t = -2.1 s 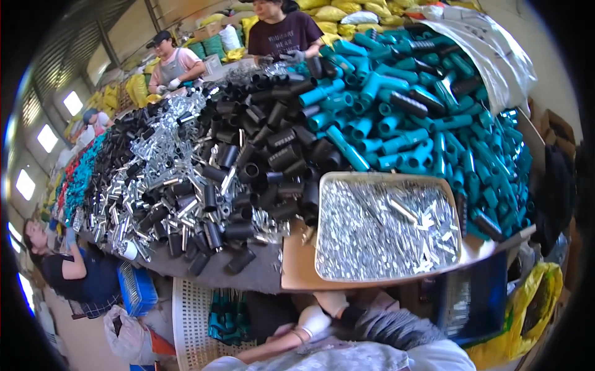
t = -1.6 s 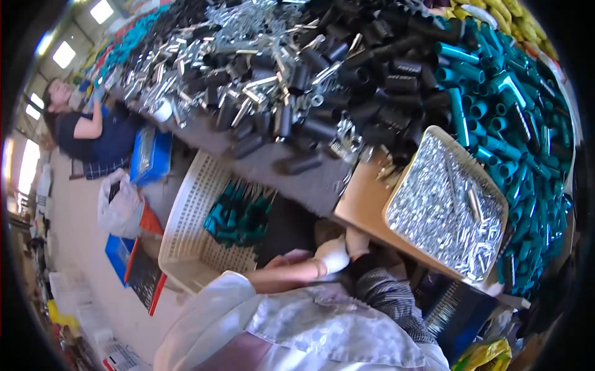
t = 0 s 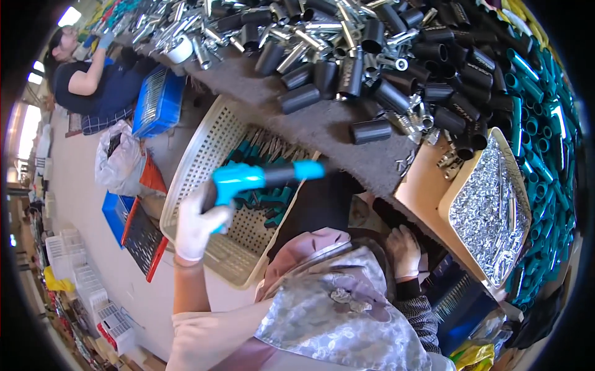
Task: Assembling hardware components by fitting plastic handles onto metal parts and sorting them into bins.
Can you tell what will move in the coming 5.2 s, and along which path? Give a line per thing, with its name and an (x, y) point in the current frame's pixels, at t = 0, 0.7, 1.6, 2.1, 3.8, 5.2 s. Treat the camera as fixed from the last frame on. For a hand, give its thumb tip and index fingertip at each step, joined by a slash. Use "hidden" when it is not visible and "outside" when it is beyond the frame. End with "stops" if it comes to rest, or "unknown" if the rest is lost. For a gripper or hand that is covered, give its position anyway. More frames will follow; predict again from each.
silver metal valve tube: hidden hidden hidden (402, 20) (401, 266) (394, 258)
left hand: (228, 207)/(229, 198) (271, 208)/(268, 204) (399, 40)/(392, 35) (393, 42)/(385, 18) (405, 269)/(394, 229) (385, 256)/(386, 237)
right hand: (409, 233)/(401, 226) (382, 234)/(375, 229) (367, 207)/(365, 195) (403, 108)/(400, 109) (493, 229)/(504, 227) (426, 273)/(412, 262)

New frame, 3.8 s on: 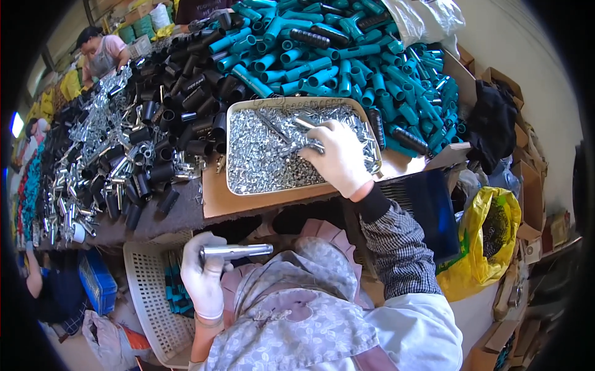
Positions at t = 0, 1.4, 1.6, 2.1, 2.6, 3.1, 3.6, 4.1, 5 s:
silver metal valve tube: (232, 250) (249, 250) (265, 257) (271, 266) (268, 265) (269, 266) (266, 262) (230, 249) (228, 259)
thin metal rod: hidden hidden hidden hidden hidden hidden (371, 235) (257, 269) (283, 232)
left hand: (216, 251)/(211, 235) (235, 255)/(229, 243) (263, 268)/(260, 248) (271, 271)/(271, 258) (264, 270)/(259, 261) (268, 273)/(263, 261) (267, 274)/(261, 260) (227, 267)/(223, 251) (232, 272)/(222, 257)
right hand: (304, 151)/(312, 137) (290, 234)/(279, 238) (292, 237)/(285, 250) (363, 212)/(363, 206) (397, 252)/(398, 251) (397, 253)/(398, 253) (356, 237)/(359, 232) (267, 278)/(256, 265) (305, 231)/(301, 229)

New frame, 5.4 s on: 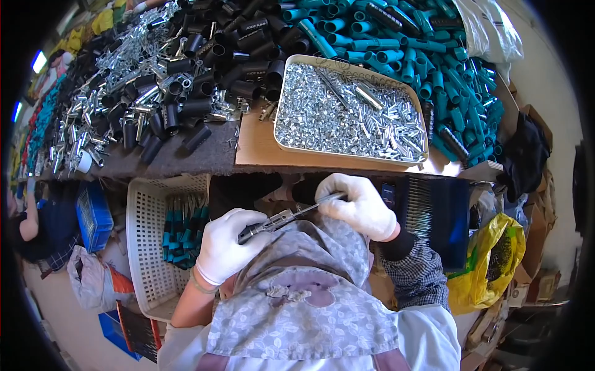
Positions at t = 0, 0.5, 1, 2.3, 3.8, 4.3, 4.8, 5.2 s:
silver metal valve tube: (265, 225) (270, 229) (277, 236) (277, 232) (259, 217) (263, 228) (267, 252) hidden
thin metal rod: (316, 205) (318, 211) (314, 225) hidden hidden hidden hidden hidden
teal plastic barrel sleeve: hidden hidden hidden hidden (412, 23) (319, 205) (296, 244) (295, 247)
left hand: (267, 237)/(261, 221) (271, 239)/(266, 223) (278, 252)/(277, 233) (279, 241)/(276, 228) (266, 229)/(261, 214) (271, 235)/(265, 219) (284, 267)/(285, 237) (286, 270)/(293, 237)
right hand: (322, 208)/(320, 203) (316, 216)/(315, 212) (302, 236)/(308, 219) (314, 224)/(303, 220) (422, 43)/(426, 36) (330, 206)/(335, 192) (304, 248)/(300, 231) (304, 252)/(295, 224)

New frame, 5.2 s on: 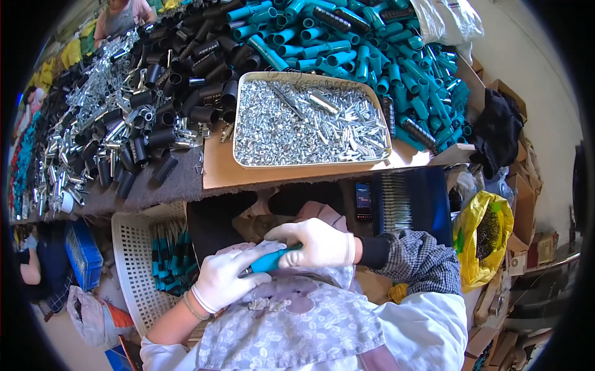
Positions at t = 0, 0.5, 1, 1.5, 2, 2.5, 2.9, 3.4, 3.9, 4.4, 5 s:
teal plastic barrel sleeve: (272, 260) (272, 270) (275, 244) (257, 249) (260, 241) (256, 245) (256, 249) (259, 237) (255, 232) (250, 244) (260, 239)
left hand: (267, 284)/(268, 251) (284, 279)/(282, 250) (275, 262)/(269, 236) (263, 261)/(255, 238) (261, 251)/(256, 230) (264, 255)/(256, 232) (265, 259)/(256, 236) (246, 252)/(248, 229) (250, 248)/(243, 223) (250, 257)/(246, 208) (256, 257)/(249, 228)
right hand: (282, 264)/(271, 237) (276, 269)/(264, 244) (319, 136)/(328, 136) (271, 235)/(268, 229) (275, 226)/(273, 223) (275, 245)/(272, 234) (273, 243)/(274, 231) (279, 159)/(281, 146) (291, 135)/(290, 131) (251, 235)/(251, 227) (272, 212)/(266, 201)

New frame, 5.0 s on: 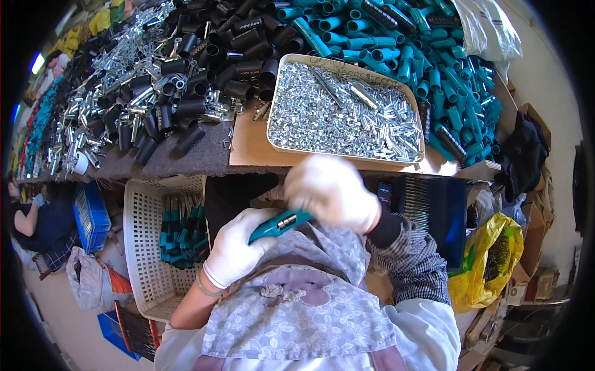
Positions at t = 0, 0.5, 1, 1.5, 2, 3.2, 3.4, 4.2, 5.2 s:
silver metal valve tube: hidden hidden hidden hidden hidden (209, 252) (196, 249) hidden hidden
teal plastic barrel sleeve: (280, 224) (279, 221) (275, 214) (270, 213) (268, 208) (196, 205) (180, 203) (238, 213) (252, 230)
black plastic grip sleeve: (191, 140) (191, 140) (191, 140) (191, 140) (191, 140) (191, 140) (188, 143) (251, 150) (262, 220)
left hand: (273, 242)/(271, 212) (270, 241)/(268, 216) (272, 235)/(264, 211) (265, 235)/(258, 210) (259, 232)/(257, 206) (193, 221)/(200, 202) (170, 215)/(185, 202) (228, 228)/(234, 209) (273, 237)/(263, 199)
right hand: (298, 198)/(294, 187) (316, 126)/(322, 124) (311, 124)/(315, 122) (315, 117)/(319, 115) (321, 112)/(321, 110) (193, 198)/(199, 185) (199, 140)/(198, 133) (259, 160)/(250, 136) (269, 215)/(277, 201)

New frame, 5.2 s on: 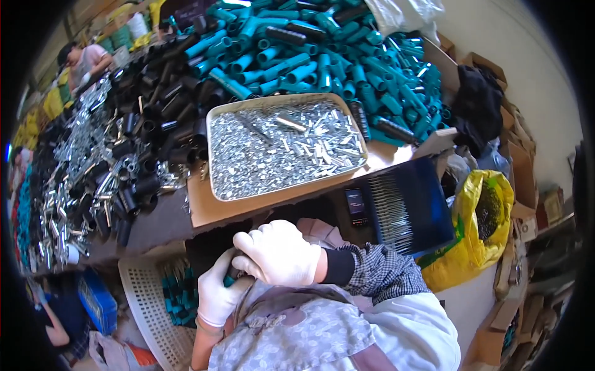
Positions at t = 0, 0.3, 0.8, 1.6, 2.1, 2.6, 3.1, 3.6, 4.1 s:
teal plastic barrel sleeve: (232, 276) (243, 262) (252, 264) (256, 263) (256, 261) (258, 260) (267, 260) stops
black plastic grip sleeve: (236, 266) (243, 262) (253, 265) (258, 263) (257, 262) (260, 260) (268, 259) stops
teal pistol handle with black grip: (395, 131) (395, 131) (395, 131) (396, 131) (393, 129) (312, 144) (318, 149) stops
teal plastic barrel sleeve: (388, 140) (388, 140) (388, 140) (388, 140) (388, 140) (388, 140) (378, 142) (373, 133) (386, 122)
left hand: (253, 277)/(235, 246) (253, 275)/(239, 252) (260, 277)/(249, 254) (264, 275)/(253, 252) (265, 275)/(255, 251) (268, 272)/(257, 249) (278, 274)/(265, 248) stops
right hand: (240, 260)/(244, 245) (320, 180)/(317, 176) (370, 168)/(374, 164) (401, 143)/(402, 138) (394, 139)/(398, 120) (328, 160)/(330, 138) (370, 127)/(378, 130) (375, 139)/(383, 135) (388, 131)/(394, 118)

